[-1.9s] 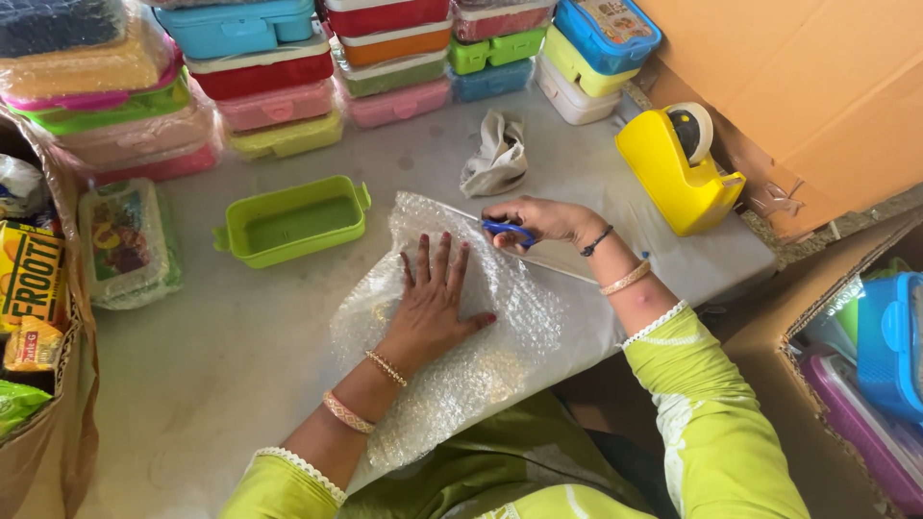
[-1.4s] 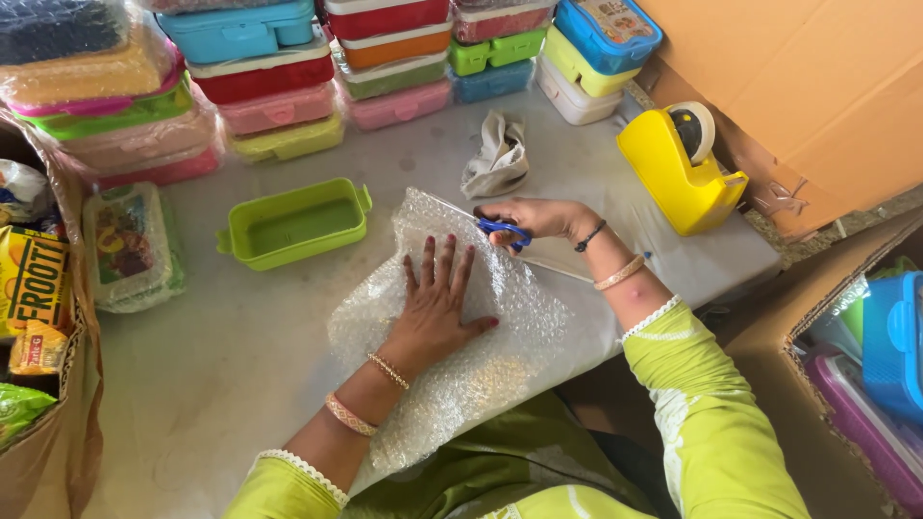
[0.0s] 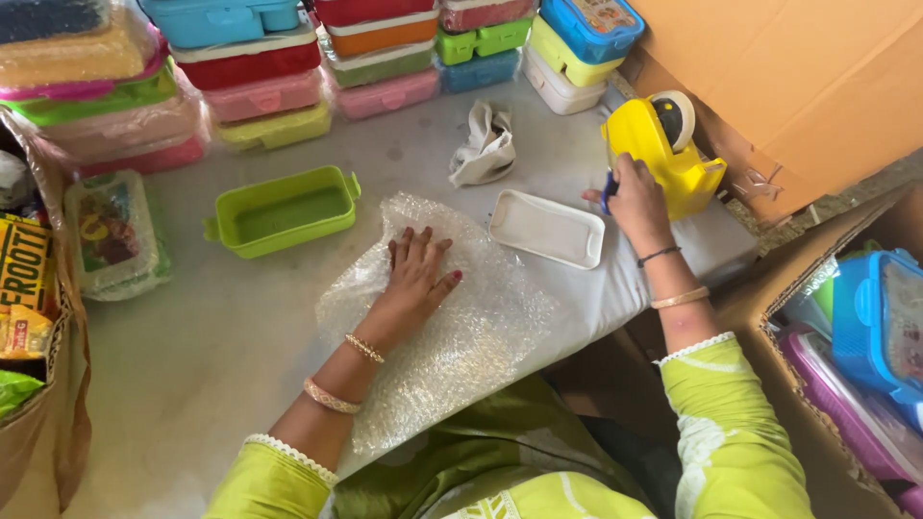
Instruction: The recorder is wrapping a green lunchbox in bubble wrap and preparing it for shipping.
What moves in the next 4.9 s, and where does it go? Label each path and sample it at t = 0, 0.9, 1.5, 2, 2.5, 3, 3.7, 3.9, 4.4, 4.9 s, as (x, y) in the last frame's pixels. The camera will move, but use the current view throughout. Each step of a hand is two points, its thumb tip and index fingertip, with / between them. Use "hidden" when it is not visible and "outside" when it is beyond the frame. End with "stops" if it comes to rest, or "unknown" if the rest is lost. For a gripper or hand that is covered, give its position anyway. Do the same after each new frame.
clear bubble wrap sheet: (447, 324) (427, 322) (405, 285) (430, 278) (440, 272) (445, 289) (461, 288) (454, 291) (440, 285) (421, 261)
blue-handled scissors: (609, 182) (615, 200) stops
left hand: (459, 275)/(446, 239) (432, 265)/(421, 250) (361, 207)/(335, 185) (335, 217)/(315, 196) (362, 219)/(355, 218) (354, 214)/(349, 199) (380, 242)/(388, 202) (377, 225)/(391, 196) (352, 207)/(358, 209) (345, 215)/(348, 207)
right hand: (577, 196)/(615, 174) (456, 227)/(442, 211) (439, 199)/(426, 178) (449, 175)/(445, 160) (442, 174)/(453, 151) (462, 176)/(455, 152) (444, 172)/(445, 168) (435, 186)/(437, 177) (438, 177)/(441, 173) (480, 158)/(468, 148)

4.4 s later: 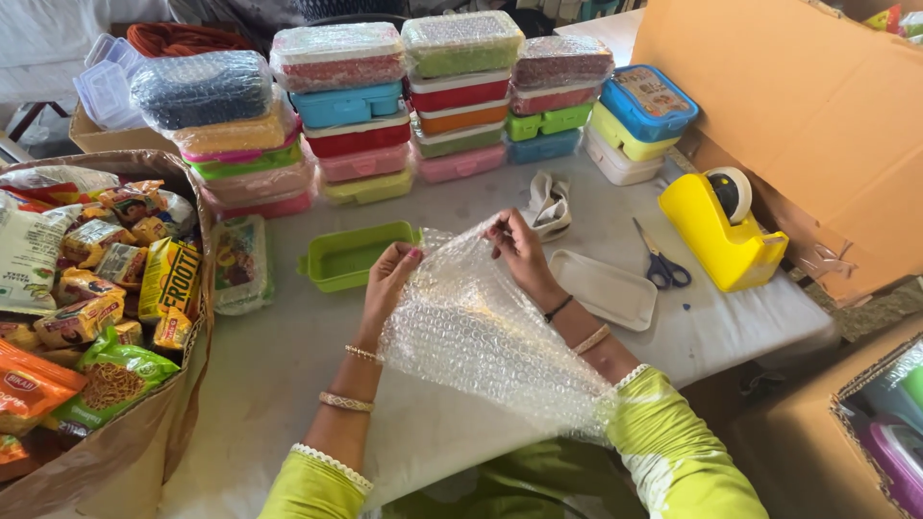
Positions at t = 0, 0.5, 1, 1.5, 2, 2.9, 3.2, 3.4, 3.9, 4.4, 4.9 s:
clear bubble wrap sheet: (483, 329) (467, 305) (430, 390) (433, 360) (434, 364) (479, 342) (435, 328) (424, 293) (445, 320) (437, 342) (431, 305)
clear bubble wrap piece: hidden hidden (500, 245) (523, 284) (686, 136) (646, 176) stops
left hand: (413, 253)/(418, 255) (407, 259)/(410, 252) (426, 274)/(433, 259) (441, 284)/(451, 268) (429, 273)/(439, 263) (396, 260)/(400, 239) (361, 243)/(359, 229) (331, 238)/(329, 224) (353, 238)/(357, 228) (358, 245)/(360, 229) (381, 271)/(372, 244)
right hand: (489, 232)/(492, 229) (529, 218)/(518, 208) (534, 214)/(527, 203) (502, 251)/(496, 218) (683, 161)/(708, 127) (510, 225)/(499, 195) (423, 294)/(407, 242) (437, 274)/(428, 260) (421, 274)/(406, 268) (403, 295)/(387, 265) (449, 233)/(455, 230)

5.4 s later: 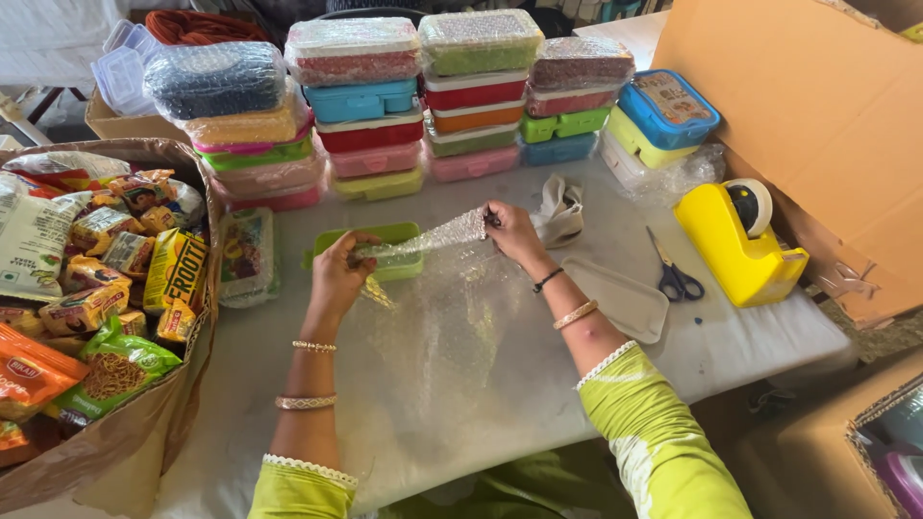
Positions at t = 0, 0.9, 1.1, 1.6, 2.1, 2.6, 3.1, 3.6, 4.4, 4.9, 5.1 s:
clear bubble wrap sheet: (440, 303) (467, 315) (454, 299) (458, 311) (463, 345) (447, 347) (409, 346) (420, 363) (433, 336) (444, 330) (450, 329)
blue-handled scissors: (672, 272) (672, 272) (672, 272) (672, 272) (667, 251) (690, 272) (659, 313) (527, 368) (591, 375) (578, 345) (577, 348)
left hand: (375, 260)/(372, 239) (426, 280)/(437, 265) (479, 340)/(499, 309) (482, 332)/(485, 310) (482, 336)/(456, 292) (472, 350)/(458, 303) (469, 386)/(441, 334) (478, 365)/(448, 341) (535, 338)/(498, 273) (535, 301)/(514, 266) (517, 288)/(514, 264)
right hand: (474, 222)/(482, 223) (482, 229)/(488, 224) (484, 232)/(482, 214) (513, 202)/(515, 179) (661, 260)/(663, 257) (699, 290)/(691, 268) (670, 340)/(659, 299) (522, 390)/(514, 360) (586, 382)/(579, 395) (567, 349)/(576, 371) (565, 349)/(574, 371)

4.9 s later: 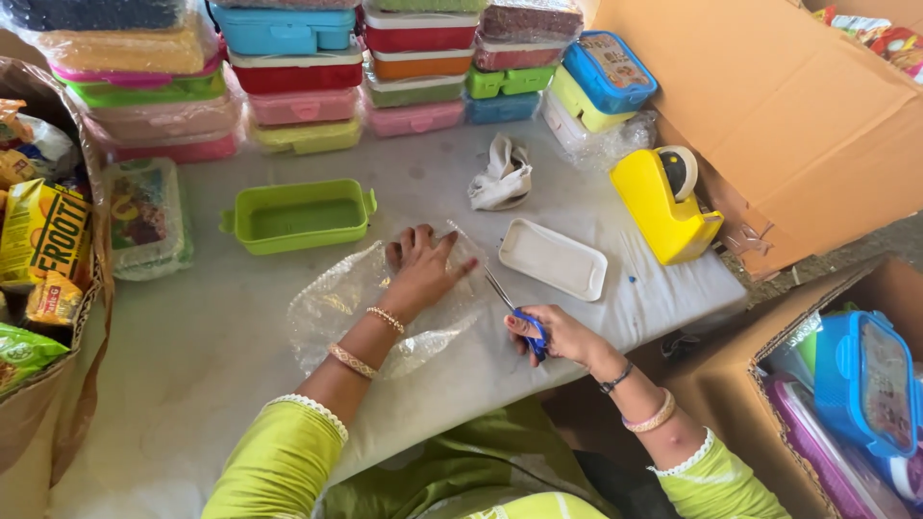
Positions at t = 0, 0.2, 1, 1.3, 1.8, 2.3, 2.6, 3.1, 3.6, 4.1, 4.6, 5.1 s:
clear bubble wrap sheet: (382, 306) (388, 304) (406, 304) (407, 300) (406, 298) (409, 298) (406, 295) (406, 297) (408, 299) (418, 313) (416, 318) (415, 322)
blue-handled scissors: (519, 316) (518, 318) (504, 314) (499, 319) (498, 320) (497, 306) (496, 301) (494, 294) (496, 285) (498, 281) (500, 276) (506, 272)
left hand: (476, 273)/(454, 237) (457, 260)/(453, 235) (461, 253)/(450, 219) (454, 249)/(444, 210) (455, 248)/(444, 206) (461, 251)/(451, 204) (463, 254)/(455, 207) (467, 261)/(460, 209) (471, 269)/(464, 212) (476, 278)/(472, 217) (476, 285)/(472, 215) (474, 291)/(469, 214)
right hand: (509, 320)/(516, 340) (507, 319)/(514, 340) (498, 328)/(497, 332) (490, 339)/(495, 338) (484, 339)/(496, 339) (481, 324)/(490, 322) (486, 317)/(485, 313) (483, 312)/(474, 298) (485, 300)/(476, 287) (483, 295)/(482, 287) (483, 292)/(486, 289) (487, 293)/(501, 278)

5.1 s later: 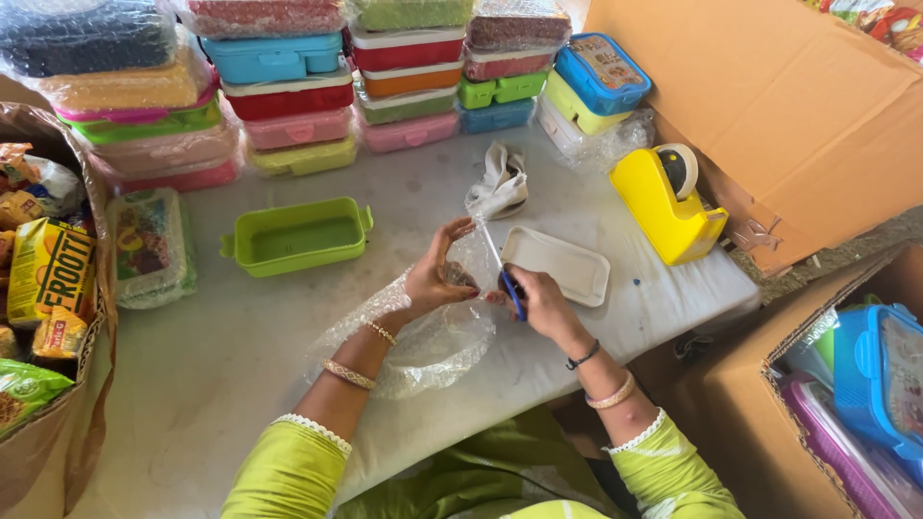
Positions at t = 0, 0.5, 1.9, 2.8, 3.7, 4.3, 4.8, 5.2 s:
clear bubble wrap sheet: (418, 329) (411, 319) (432, 284) (391, 304) (368, 289) (381, 307) (380, 296) (470, 232)
blue-handled scissors: (505, 275) (622, 244) (613, 231) stops
open green lunchbox: (297, 238) (297, 238) (297, 238) (288, 237) (276, 230) (256, 196) (239, 221) (242, 227)
left hand: (476, 295)/(467, 218) (457, 271)/(438, 216) (438, 274)/(446, 249) (314, 263)/(312, 241) (271, 231)/(247, 232) (258, 212)/(231, 224) (296, 242)/(276, 219) (326, 237)/(342, 193)
right hand: (489, 297)/(503, 281) (610, 246)/(629, 225) (451, 215)/(463, 196) (421, 244)/(418, 224) (400, 310)/(386, 248) (446, 287)/(418, 255) (433, 265)/(426, 261) (480, 207)/(461, 197)

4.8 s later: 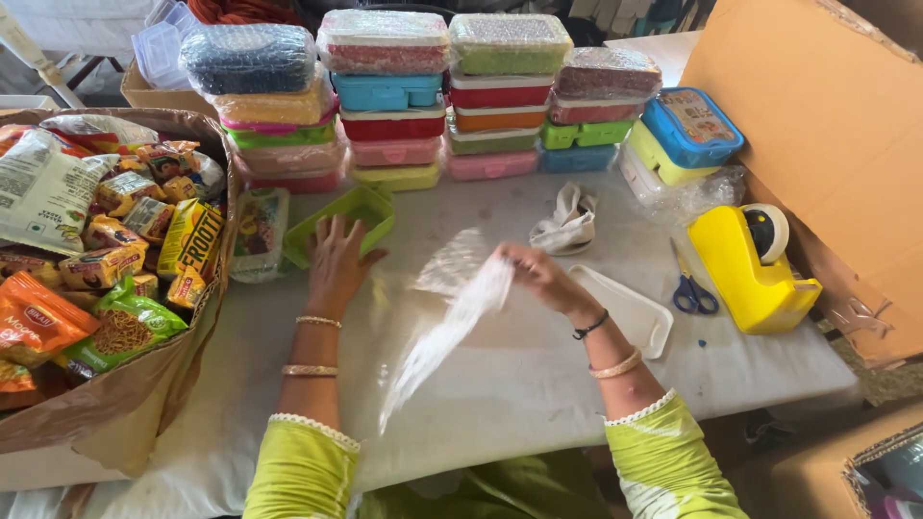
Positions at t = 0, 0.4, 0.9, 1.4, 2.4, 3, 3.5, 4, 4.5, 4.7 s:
clear bubble wrap sheet: (444, 310) (539, 265) (515, 285) (485, 293) (479, 280) (484, 284) (484, 304) (494, 299) (480, 318) (480, 318)
open green lunchbox: (339, 226) (341, 230) (341, 230) (341, 230) (341, 230) (347, 224) (495, 220) (469, 249) (466, 263) (464, 270)
left hand: (381, 250)/(368, 228) (406, 246)/(426, 212) (498, 316)/(514, 302) (456, 263)/(448, 254) (436, 305)/(456, 263) (352, 262)/(339, 236) (452, 262)/(445, 252) (435, 280)/(435, 276) (393, 277)/(393, 262) (255, 223)/(236, 206)
right hand: (497, 289)/(491, 284) (551, 242)/(534, 231) (527, 256)/(531, 230) (533, 257)/(529, 243) (480, 277)/(488, 246) (453, 328)/(434, 290) (461, 330)/(447, 290) (451, 317)/(457, 297) (472, 297)/(478, 283) (474, 301)/(482, 285)

